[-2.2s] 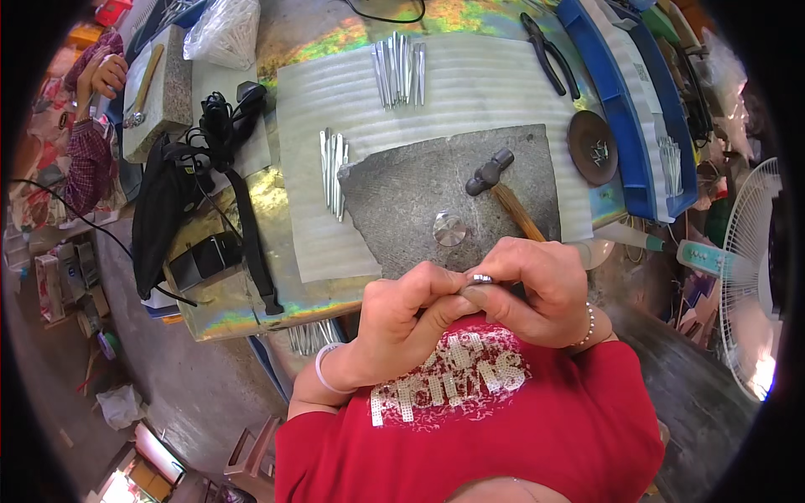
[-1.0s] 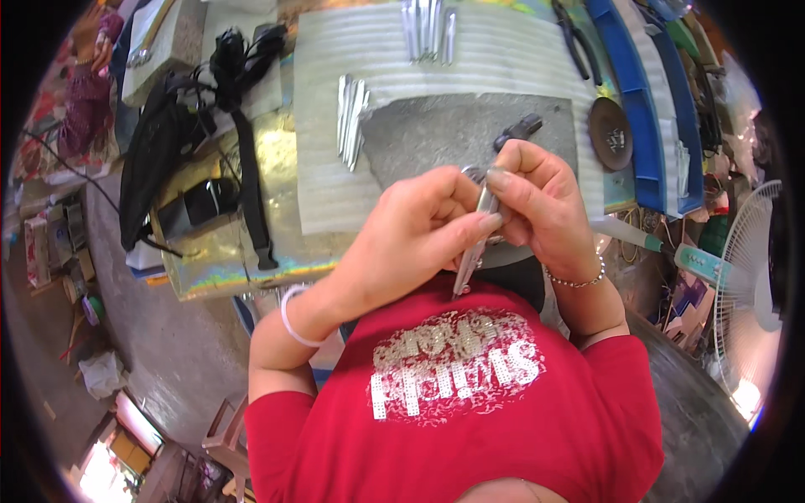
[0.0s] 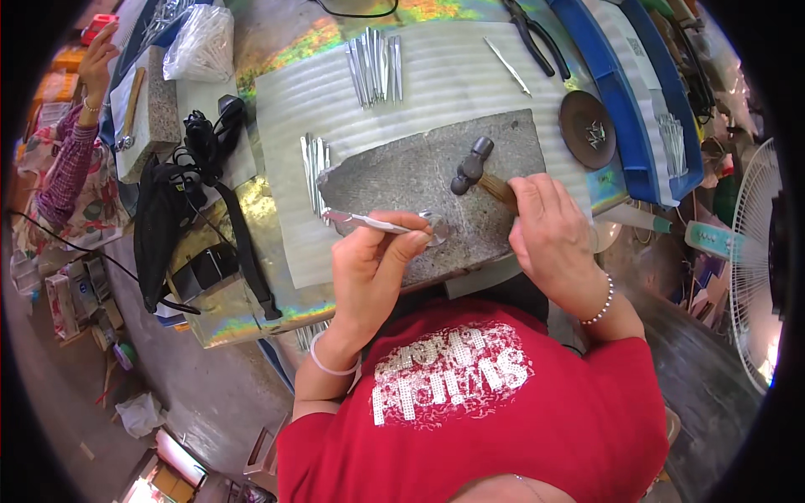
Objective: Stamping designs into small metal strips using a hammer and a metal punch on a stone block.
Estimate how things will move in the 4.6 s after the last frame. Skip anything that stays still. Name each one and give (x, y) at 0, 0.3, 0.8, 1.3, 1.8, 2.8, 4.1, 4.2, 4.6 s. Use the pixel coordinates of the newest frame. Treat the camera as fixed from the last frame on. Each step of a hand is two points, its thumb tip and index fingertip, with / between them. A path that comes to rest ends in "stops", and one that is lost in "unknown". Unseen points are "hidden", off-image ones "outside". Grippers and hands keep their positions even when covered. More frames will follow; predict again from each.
ball-peen hammer with wooden handle: (493, 186) (501, 197) (509, 219) (465, 268) (499, 300) (478, 181) (486, 186) stops
slim silver metal strip: (377, 224) (387, 236) (414, 258) (429, 253) (444, 248) (345, 251) (430, 314) (428, 311) (421, 299)
left hand: (421, 235)/(421, 225) (426, 241)/(424, 237) (429, 245)/(436, 236) (430, 255)/(442, 240) (436, 244)/(442, 241) (364, 255)/(380, 247) (429, 319)/(433, 311) (426, 318)/(430, 310) (422, 308)/(423, 304)
right hand: (519, 222)/(518, 183) (524, 228)/(516, 193) (519, 248)/(516, 213) (470, 301)/(466, 267) (537, 324)/(524, 283) (505, 206)/(497, 168) (423, 285)/(426, 283) (421, 284)/(423, 282) (414, 273)/(411, 269)

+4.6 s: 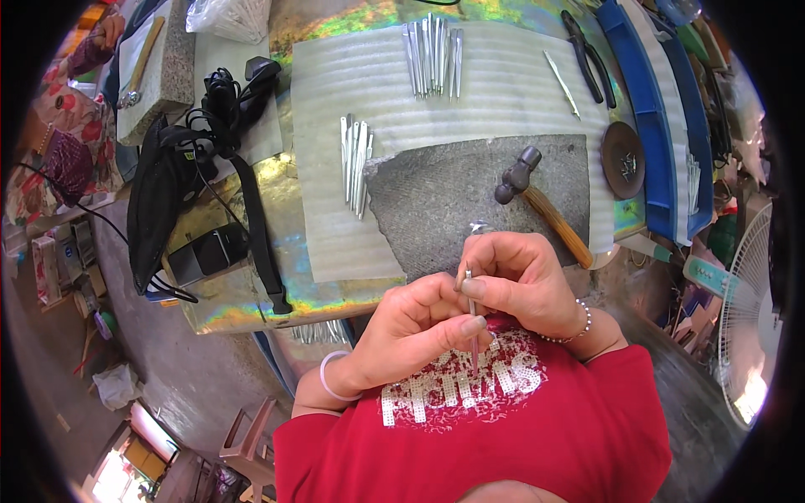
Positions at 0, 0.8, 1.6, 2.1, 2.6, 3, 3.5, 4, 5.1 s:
slim silver metal strip: (473, 313) (468, 318) (471, 324) (477, 316) (493, 283) (418, 288) (441, 297) (475, 283) (473, 297)
slim silver metal strip: (562, 84) (562, 84) (562, 84) (562, 84) (562, 84) (553, 64) (563, 224) (491, 276) (484, 285)
left hand: (473, 322)/(472, 318) (479, 336)/(457, 327) (472, 330)/(482, 320) (478, 320)/(485, 312) (472, 301)/(477, 278) (405, 311)/(410, 290) (436, 286)/(440, 257) (465, 295)/(465, 284) (491, 285)/(476, 271)
right hand: (471, 286)/(465, 281) (468, 298)/(458, 300) (469, 301)/(465, 295) (473, 284)/(471, 284) (512, 265)/(502, 256) (559, 71)/(566, 61) (566, 217)/(548, 199) (485, 294)/(490, 277) (485, 221)/(497, 236)

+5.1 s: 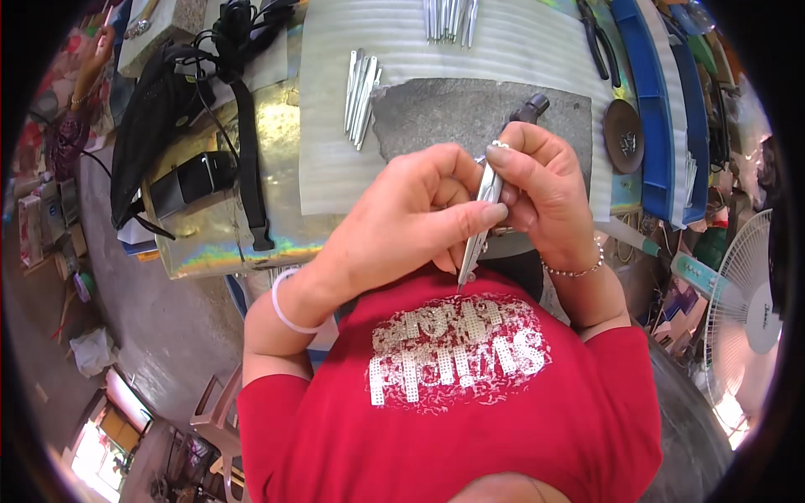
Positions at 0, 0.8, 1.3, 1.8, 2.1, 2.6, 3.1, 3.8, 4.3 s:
ball-peen hammer with wooden handle: (531, 118) (531, 118) (531, 118) (531, 118) (531, 118) (531, 118) (546, 148) (568, 178) (557, 241)
slim silver metal strip: (477, 226) (499, 256) (510, 269) (504, 236) (423, 186) (406, 176) (433, 165) (436, 170) hidden
slim silver metal strip: (488, 216) (512, 231) (518, 241) (517, 223) (602, 94) (573, 53) (576, 64) stops
left hand: (497, 213)/(481, 202) (529, 238)/(494, 234) (542, 250)/(510, 247) (519, 241)/(502, 222) (447, 210)/(430, 177) (434, 197)/(430, 186) (466, 183)/(467, 170) (469, 181)/(467, 173) (474, 214)/(495, 194)
right hand: (494, 148)/(504, 167) (531, 179)/(534, 197) (543, 192)/(544, 213) (562, 168)/(553, 186) (617, 49)/(610, 60) (579, 76)/(583, 67) (550, 192)/(557, 154) (560, 207)/(565, 177) (537, 253)/(544, 217)

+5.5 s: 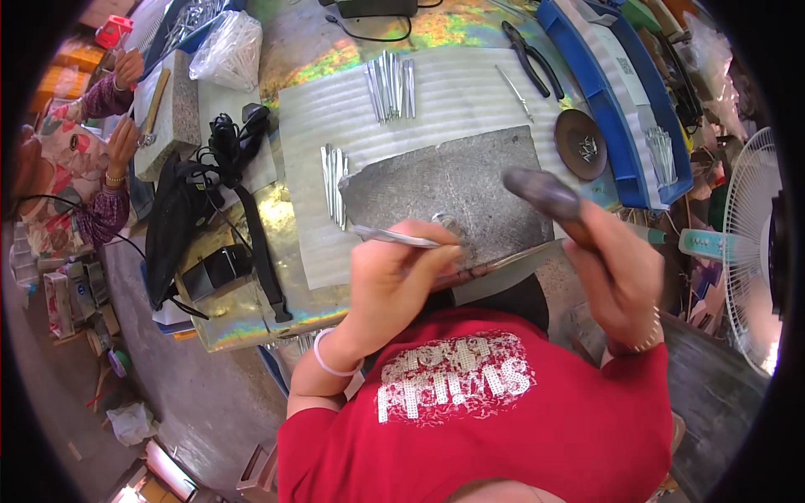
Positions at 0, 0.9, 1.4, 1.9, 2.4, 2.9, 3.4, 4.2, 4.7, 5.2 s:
ball-peen hammer with wooden handle: (561, 211) (502, 175) stops
slim silver metal strip: (400, 238) (463, 261) (455, 289) (448, 279) (444, 275) (440, 272) (441, 275) (433, 69) (416, 90) (416, 90)
left hand: (446, 252)/(448, 241) (426, 271)/(433, 263) (456, 306)/(450, 298) (450, 289)/(450, 280) (449, 286)/(447, 278) (445, 285)/(441, 280) (443, 292)/(436, 279) (325, 241)/(320, 219) (309, 228)/(302, 209) (316, 233)/(310, 221)
right hand: (567, 252)/(573, 194) (494, 234)/(489, 227) (452, 276)/(448, 271) (438, 255)/(436, 258) (434, 252)/(433, 253) (482, 243)/(475, 234) (461, 297)/(454, 279) (438, 77)/(437, 72) (430, 85)/(428, 78) (471, 168)/(448, 155)

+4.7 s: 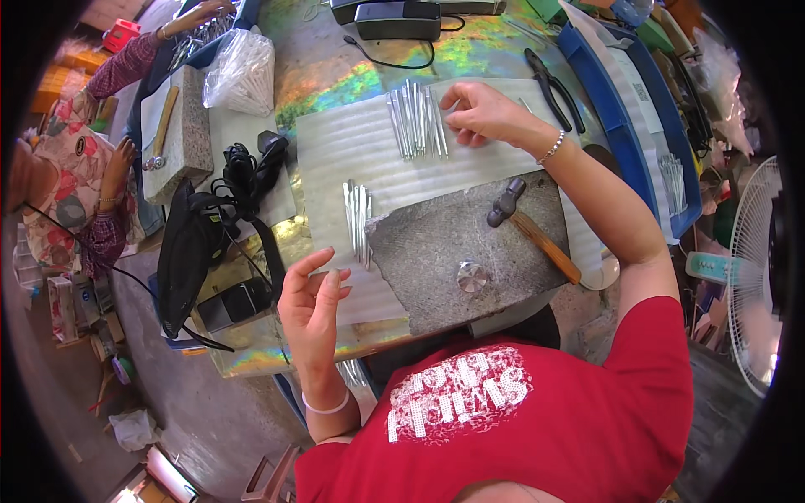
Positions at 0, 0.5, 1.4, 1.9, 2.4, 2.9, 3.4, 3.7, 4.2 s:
ball-peen hammer with wooden handle: (528, 228) (528, 228) (528, 228) (526, 226) (629, 189) (592, 160) (588, 156) (637, 160) (522, 275)
slim silver metal strip: hidden hidden hidden (346, 221) (300, 230) (352, 293) (389, 296) (376, 298) (421, 287)
left hand: (333, 275)/(324, 254) (337, 275)/(331, 262) (345, 224)/(339, 215) (347, 217)/(336, 208) (313, 231)/(303, 207) (377, 291)/(361, 284) (408, 286)/(418, 275) (404, 295)/(405, 285) (439, 302)/(450, 289)
right hand: (452, 119)/(448, 110) (509, 241)/(487, 227) (537, 284)/(533, 248) (542, 258)/(545, 227) (621, 198)/(623, 195) (597, 180)/(603, 173) (597, 177)/(602, 171) (622, 171)/(622, 174) (508, 318)/(503, 307)

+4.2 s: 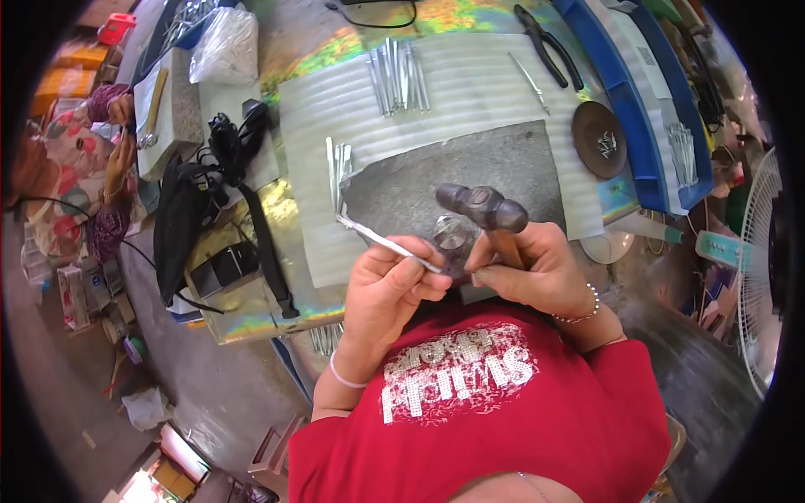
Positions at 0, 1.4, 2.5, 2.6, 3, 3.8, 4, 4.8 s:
ball-peen hammer with wooden handle: (496, 231) (462, 233) (504, 210) (503, 210) (499, 214) (496, 215) (499, 215) (518, 279)
slim silver metal strip: (389, 244) (371, 269) (390, 243) (391, 243) (391, 244) (397, 253) (443, 278) (455, 257)
left hand: (408, 260)/(420, 247) (414, 279)/(417, 267) (427, 244)/(431, 238) (425, 242)/(430, 238) (426, 244)/(429, 236) (430, 244)/(432, 239) (435, 252)/(445, 243) (444, 249)/(452, 245)
right hand: (483, 280)/(477, 267) (452, 279)/(448, 267) (485, 234)/(489, 219) (485, 235)/(489, 222) (484, 237)/(485, 220) (482, 237)/(487, 216) (487, 240)/(484, 210) (540, 322)/(532, 275)

